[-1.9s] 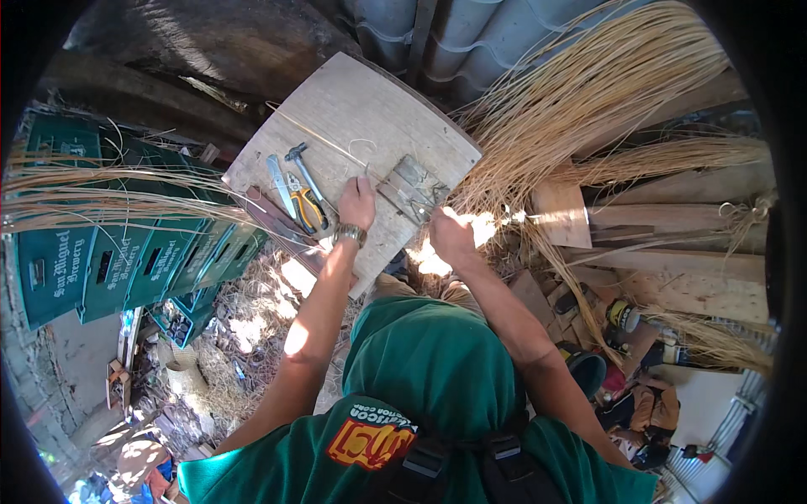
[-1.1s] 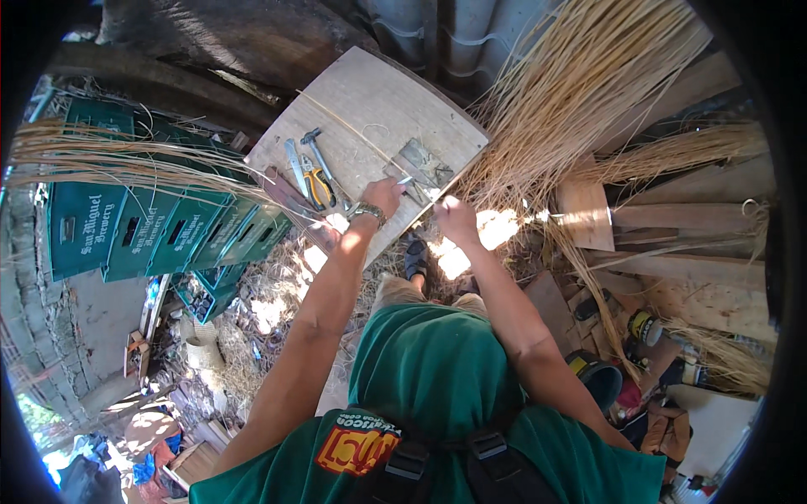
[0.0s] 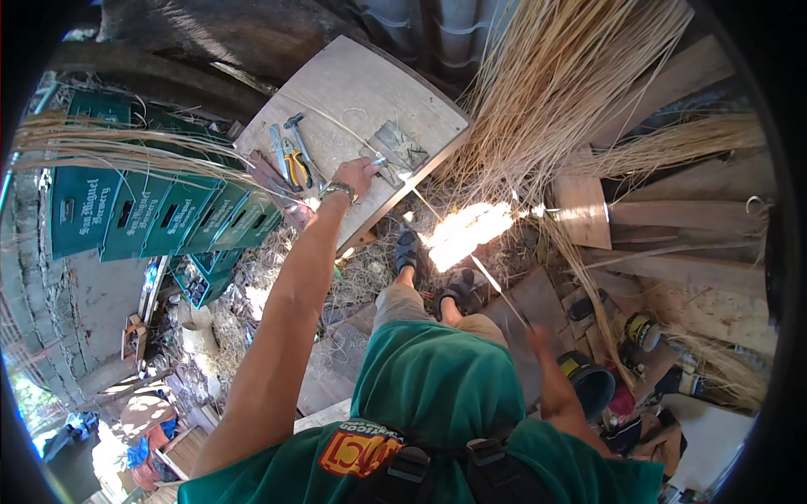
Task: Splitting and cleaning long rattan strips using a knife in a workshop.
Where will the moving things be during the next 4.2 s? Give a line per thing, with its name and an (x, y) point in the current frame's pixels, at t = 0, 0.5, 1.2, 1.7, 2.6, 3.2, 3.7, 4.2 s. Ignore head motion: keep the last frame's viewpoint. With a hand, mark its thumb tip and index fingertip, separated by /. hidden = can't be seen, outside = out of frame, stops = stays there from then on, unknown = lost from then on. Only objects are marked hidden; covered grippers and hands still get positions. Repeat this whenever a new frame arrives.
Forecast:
long rattan strip: (435, 214) (392, 180) (424, 222) (414, 195) (418, 195) (470, 261) (423, 195) (478, 264)
right hand: (526, 328)/(528, 328) (407, 198)/(410, 202) (495, 313)/(496, 313) (423, 213)/(425, 208) (430, 222)/(432, 214) (554, 395)/(556, 405) (450, 231)/(462, 211) (490, 282)/(493, 281)

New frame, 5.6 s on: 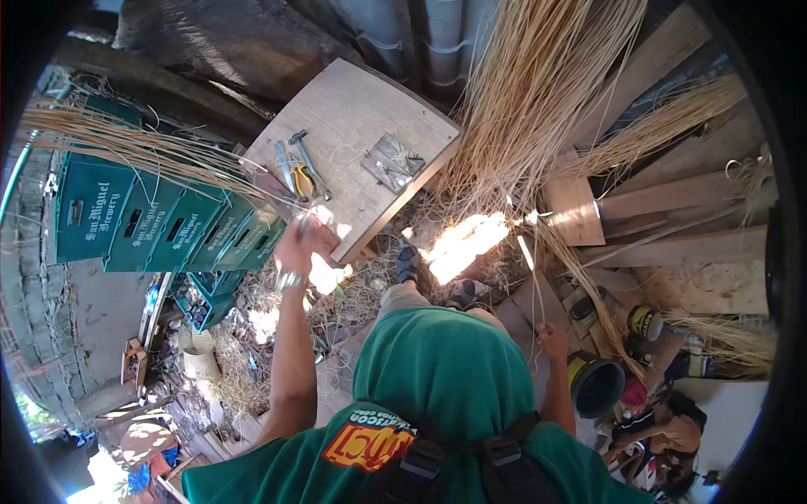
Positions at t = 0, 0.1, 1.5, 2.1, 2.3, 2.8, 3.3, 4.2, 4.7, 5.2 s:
small knife: (303, 227) (309, 228) (414, 250) (441, 186) (452, 158) (485, 78) outside (458, 169) hidden hidden
long rattan strip: (530, 262) (507, 268) (551, 295) (506, 273) (507, 203) (560, 98) hidden (606, 112) (610, 117) (598, 109)
left hand: (313, 227)/(312, 219) (291, 312)/(281, 310) (407, 258)/(407, 256) (269, 326)/(265, 323) (306, 299)/(299, 299) (487, 108)/(490, 113) outside (470, 175)/(461, 178) (500, 194)/(498, 198) (436, 216)/(442, 222)
right hand: (544, 326)/(541, 330) (524, 316)/(524, 318) (438, 265)/(443, 267) (625, 300)/(631, 303) (603, 233)/(605, 235) (622, 125)/(619, 116) (716, 127)/(709, 123) (591, 164)/(589, 164) (586, 178)/(584, 182) (579, 183)/(578, 181)

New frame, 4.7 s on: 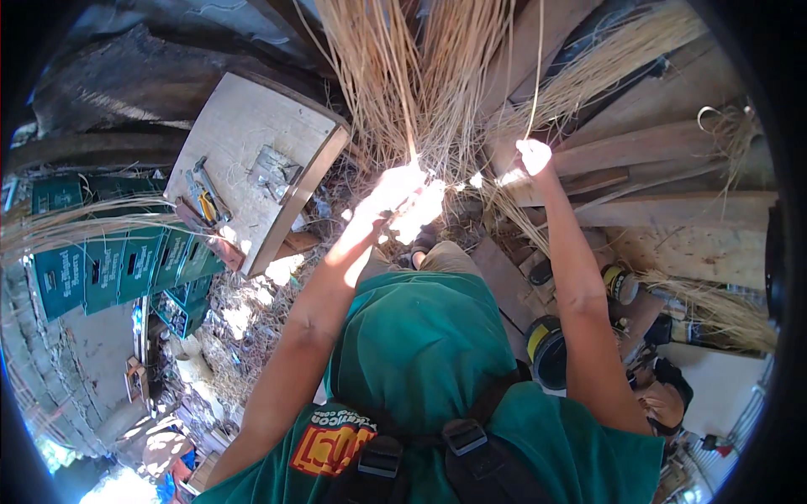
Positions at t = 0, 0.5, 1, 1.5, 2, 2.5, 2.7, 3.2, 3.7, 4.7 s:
small knife: hidden hidden hidden hidden hidden hidden (290, 173) (246, 222) (278, 224) (330, 105)
long rattan strip: (538, 69) (524, 62) hidden hidden hidden (338, 127) (291, 66) (267, 76) (266, 77) (302, 52)
left hand: (403, 178)/(405, 181) (335, 213)/(346, 216) (292, 290)/(296, 297) (297, 301)/(303, 309) (303, 334)/(309, 332) (331, 181)/(338, 169) (324, 188)/(323, 186) (277, 224)/(273, 229) (303, 226)/(300, 229) (358, 103)/(358, 112)
right hand: (516, 143)/(515, 148) (506, 150)/(507, 148) (488, 204)/(488, 201) (449, 117)/(446, 117) (393, 119)/(399, 117) (332, 234)/(332, 225) (378, 221)/(373, 214) (485, 92)/(489, 91) (478, 81)/(488, 81) (504, 198)/(504, 202)

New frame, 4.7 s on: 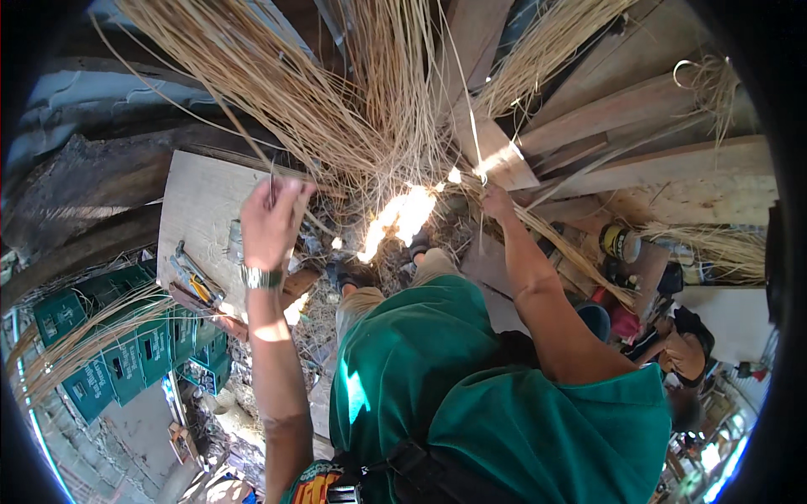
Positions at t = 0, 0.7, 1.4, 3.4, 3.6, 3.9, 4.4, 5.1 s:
small knife: (271, 192) (219, 9) hidden hidden hidden hidden hidden (209, 247)
long rattan strip: (233, 120) (496, 231) hidden hidden hidden hidden hidden hidden
long rattan strip: hidden hidden hidden (403, 200) (402, 194) (324, 290) (174, 310) (224, 247)
left hand: (298, 180)/(302, 187) (291, 3)/(304, 7) (295, 154)/(286, 149) (225, 325)/(226, 325) (373, 378)/(373, 377) (370, 385)/(369, 382) unknown
right hand: (484, 195)/(485, 198) (502, 215)/(505, 218) (465, 210)/(473, 219) (498, 212)/(501, 212) (448, 204)/(447, 206) (422, 198)/(421, 202) (359, 239)/(359, 234) (276, 261)/(279, 259)

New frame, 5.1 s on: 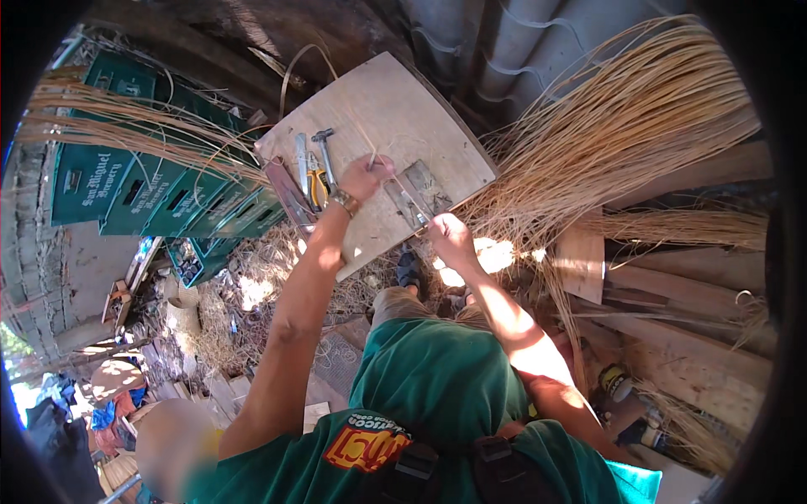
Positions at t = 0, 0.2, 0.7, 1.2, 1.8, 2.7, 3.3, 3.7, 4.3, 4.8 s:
small knife: (371, 161) (369, 159) (373, 167) (378, 172) (404, 207) (397, 195) (403, 191) (401, 198) (404, 196) (398, 191)
long rattan strip: (388, 174) (392, 177) (397, 183) (401, 187) (390, 172) (435, 248) (416, 201) (431, 238) (414, 206) (411, 203)
left hand: (396, 170)/(395, 169) (388, 167)/(387, 166) (391, 169)/(390, 169) (387, 172)/(384, 176) (400, 208)/(395, 211) (396, 201)/(385, 207) (398, 199)/(391, 201) (398, 203)/(390, 207) (403, 199)/(394, 205) (395, 197)/(388, 201)
right hand: (434, 226)/(433, 227) (434, 225)/(434, 224) (431, 230)/(433, 225) (433, 241)/(436, 237) (427, 231)/(429, 228) (502, 370)/(505, 369) (427, 226)/(425, 225) (452, 277)/(449, 272) (432, 228)/(427, 223) (427, 218)/(428, 220)

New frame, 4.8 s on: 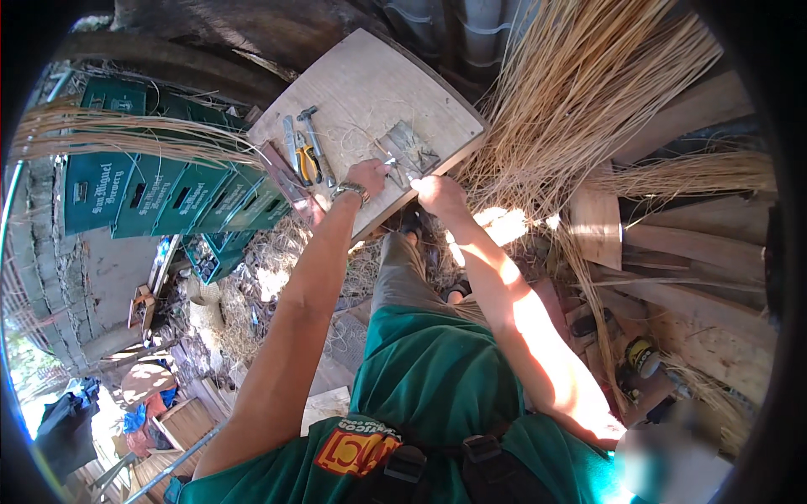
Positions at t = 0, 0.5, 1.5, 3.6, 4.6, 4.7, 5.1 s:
small knife: (388, 161) (388, 174) (385, 167) (344, 169) hidden hidden hidden
long rattan strip: (401, 171) (500, 264) (490, 298) (498, 363) (515, 391) (518, 395) (524, 408)
left hand: (385, 167)/(380, 173) (384, 177)/(378, 186) (382, 173)/(378, 181) (353, 180)/(341, 179) (429, 190)/(429, 190) (454, 243)/(457, 233) (486, 339)/(499, 325)
right hand: (419, 184)/(422, 187) (537, 299)/(541, 299) (535, 353)/(538, 356) (506, 392)/(504, 392) (461, 356)/(464, 354) (456, 349)/(460, 348) (477, 349)/(478, 347)

